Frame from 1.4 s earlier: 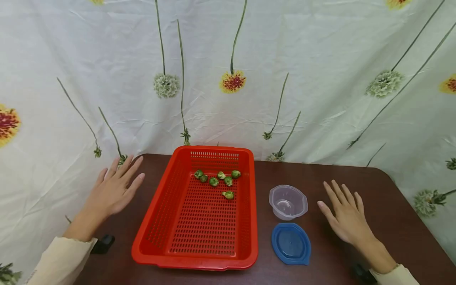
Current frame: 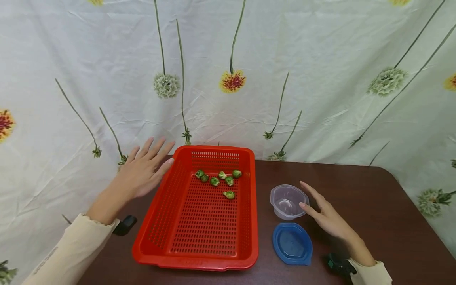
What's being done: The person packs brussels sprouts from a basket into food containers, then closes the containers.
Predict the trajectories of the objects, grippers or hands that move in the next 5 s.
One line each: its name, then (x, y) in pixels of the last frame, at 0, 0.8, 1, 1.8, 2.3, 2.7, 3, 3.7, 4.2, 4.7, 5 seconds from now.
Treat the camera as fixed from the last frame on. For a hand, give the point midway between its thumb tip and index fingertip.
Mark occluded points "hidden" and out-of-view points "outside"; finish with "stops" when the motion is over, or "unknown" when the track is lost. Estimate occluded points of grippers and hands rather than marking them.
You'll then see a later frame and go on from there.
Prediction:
left hand: (165, 152) (202, 159) (208, 162) (220, 177) (219, 184) (221, 190) (222, 193) (223, 195) (223, 195) (224, 192) (226, 188)

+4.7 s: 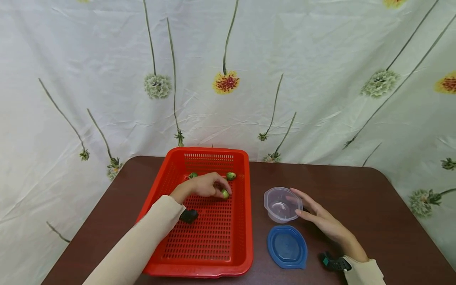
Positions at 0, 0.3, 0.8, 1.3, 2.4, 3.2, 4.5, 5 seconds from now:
green brussels sprout: (224, 194) (226, 190) (225, 184) (227, 178) (247, 167) (275, 171) (287, 194) (287, 201)
left hand: (218, 195) (219, 191) (219, 184) (222, 178) (241, 170) (268, 173) (280, 196) (280, 201)

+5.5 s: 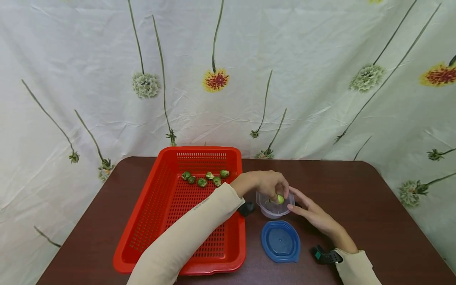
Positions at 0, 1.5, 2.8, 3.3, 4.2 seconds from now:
green brussels sprout: (279, 199) (282, 203) (278, 209) stops
left hand: (271, 200) (273, 203) (270, 193) (267, 186) (248, 177)

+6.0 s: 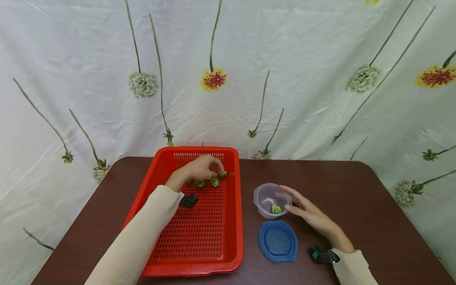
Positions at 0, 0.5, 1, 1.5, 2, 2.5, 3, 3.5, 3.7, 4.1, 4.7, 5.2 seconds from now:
green brussels sprout: (214, 181) (214, 181) (214, 181) (214, 181) (214, 182) (214, 182) (215, 182) (216, 181) (217, 180) (218, 178) (220, 176) (221, 173)
left hand: (210, 173) (209, 176) (209, 177) (207, 179) (207, 180) (207, 182) (208, 183) (209, 182) (210, 181) (211, 179) (212, 177) (214, 174)

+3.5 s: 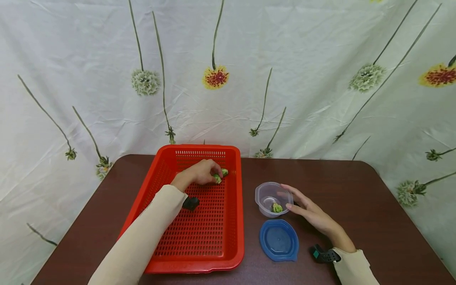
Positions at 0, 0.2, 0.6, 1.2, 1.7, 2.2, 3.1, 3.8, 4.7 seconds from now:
green brussels sprout: (217, 179) (218, 178) (219, 176) (221, 174) (222, 171) (224, 169) (229, 163) (240, 165) (257, 170)
left hand: (211, 180) (211, 179) (213, 177) (214, 175) (215, 173) (217, 169) (223, 164) (233, 167) (250, 172)

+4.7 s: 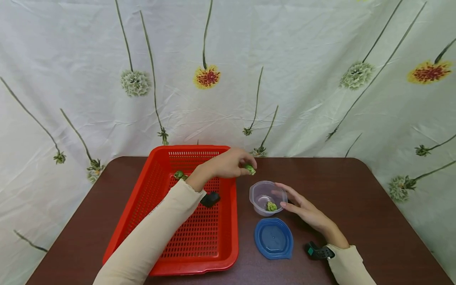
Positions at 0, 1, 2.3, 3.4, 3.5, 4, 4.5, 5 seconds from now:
green brussels sprout: (250, 169) (271, 181) (266, 199) (262, 206) stops
left hand: (244, 172) (264, 182) (259, 198) (255, 194) (255, 193) (256, 189) (249, 181) (242, 173)

